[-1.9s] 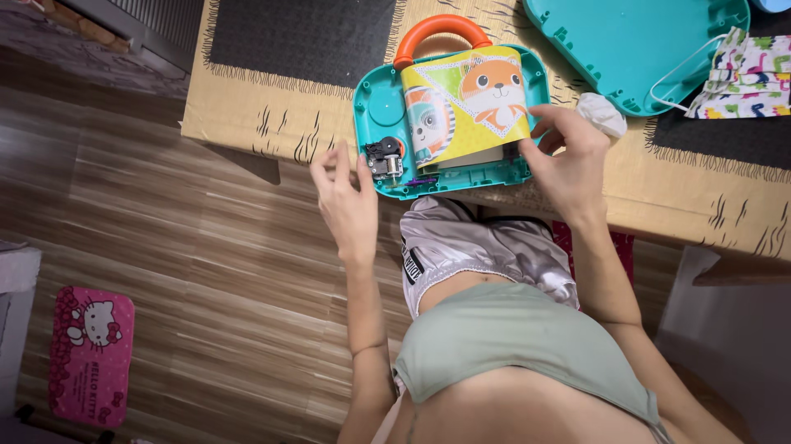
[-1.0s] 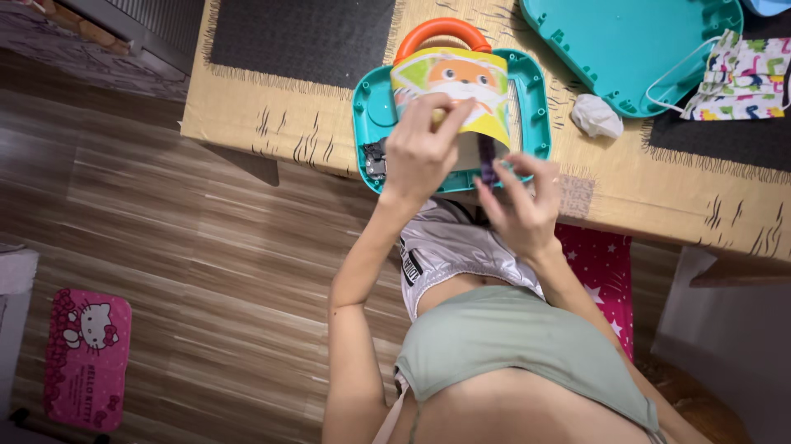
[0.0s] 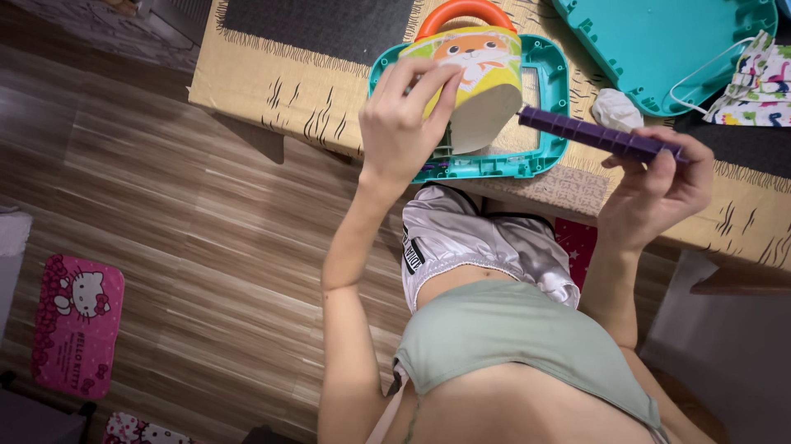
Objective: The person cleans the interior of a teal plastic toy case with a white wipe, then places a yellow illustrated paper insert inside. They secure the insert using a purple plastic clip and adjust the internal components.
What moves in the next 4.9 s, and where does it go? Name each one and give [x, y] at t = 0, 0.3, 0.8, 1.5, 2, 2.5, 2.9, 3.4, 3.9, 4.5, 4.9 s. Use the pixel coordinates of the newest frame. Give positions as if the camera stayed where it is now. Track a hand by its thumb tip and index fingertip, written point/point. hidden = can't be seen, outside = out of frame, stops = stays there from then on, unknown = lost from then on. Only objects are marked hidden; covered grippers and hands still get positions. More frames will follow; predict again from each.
yellow illustrated paper loop: [462, 86] [478, 98] [478, 101] [477, 101] [479, 103] [485, 105] [478, 101] [477, 109] [464, 125] stops
purple ribbed plastic roller: [602, 137] [584, 130] [594, 128] [571, 129] [618, 148] [623, 148] [633, 183] [615, 154] [559, 95] [522, 101] [532, 104]
left hand: [457, 88]/[454, 66] [456, 162]/[469, 63] [454, 131]/[459, 95] [439, 165]/[466, 107] [454, 133]/[464, 90] [497, 148]/[515, 105] [508, 164]/[573, 102] [516, 91]/[525, 43] [461, 104]/[465, 76] [456, 107]/[461, 75] [463, 108]/[460, 76]
right hand: [665, 153]/[663, 138] [646, 144]/[645, 128] [599, 80]/[594, 79] [539, 119]/[543, 113] [651, 96]/[618, 118] [696, 122]/[663, 123] [643, 192]/[677, 185] [619, 183]/[643, 180] [567, 129]/[585, 114] [538, 155]/[525, 132] [551, 109]/[555, 89]

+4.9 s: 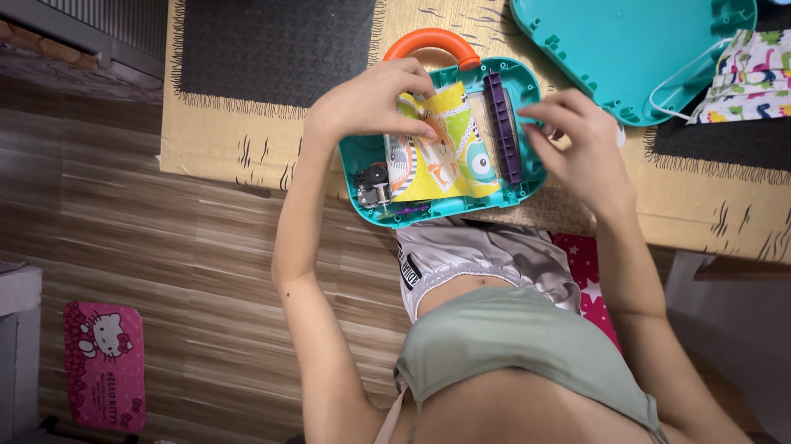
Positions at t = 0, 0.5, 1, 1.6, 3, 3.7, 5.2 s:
yellow illustrated paper loop: [441, 146] [443, 146] [457, 129] stops
purple ribbed plastic roller: [503, 128] [515, 119] [495, 213] [534, 187] [519, 181] [515, 178] hidden
left hand: [431, 140]/[426, 104] [444, 117]/[433, 101] [492, 73]/[499, 47] [440, 174]/[442, 145] [449, 181]/[451, 145] stops
right hand: [524, 131]/[525, 111] [516, 128]/[529, 92] [500, 228]/[499, 208] [519, 185]/[534, 176] [539, 201]/[530, 176] [532, 201]/[521, 187] [531, 191]/[529, 177]

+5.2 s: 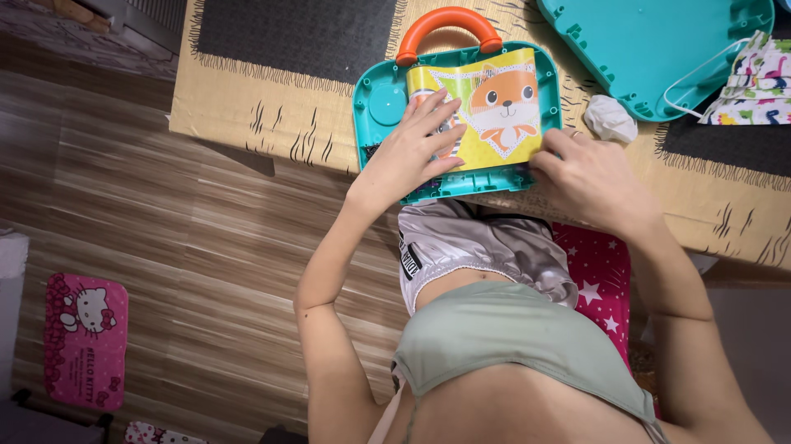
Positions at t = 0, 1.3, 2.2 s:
left hand: [460, 166]/[462, 131] [509, 160]/[533, 141] [500, 177]/[512, 162]
right hand: [540, 180]/[538, 166] [581, 149]/[591, 136] [551, 163]/[550, 148]

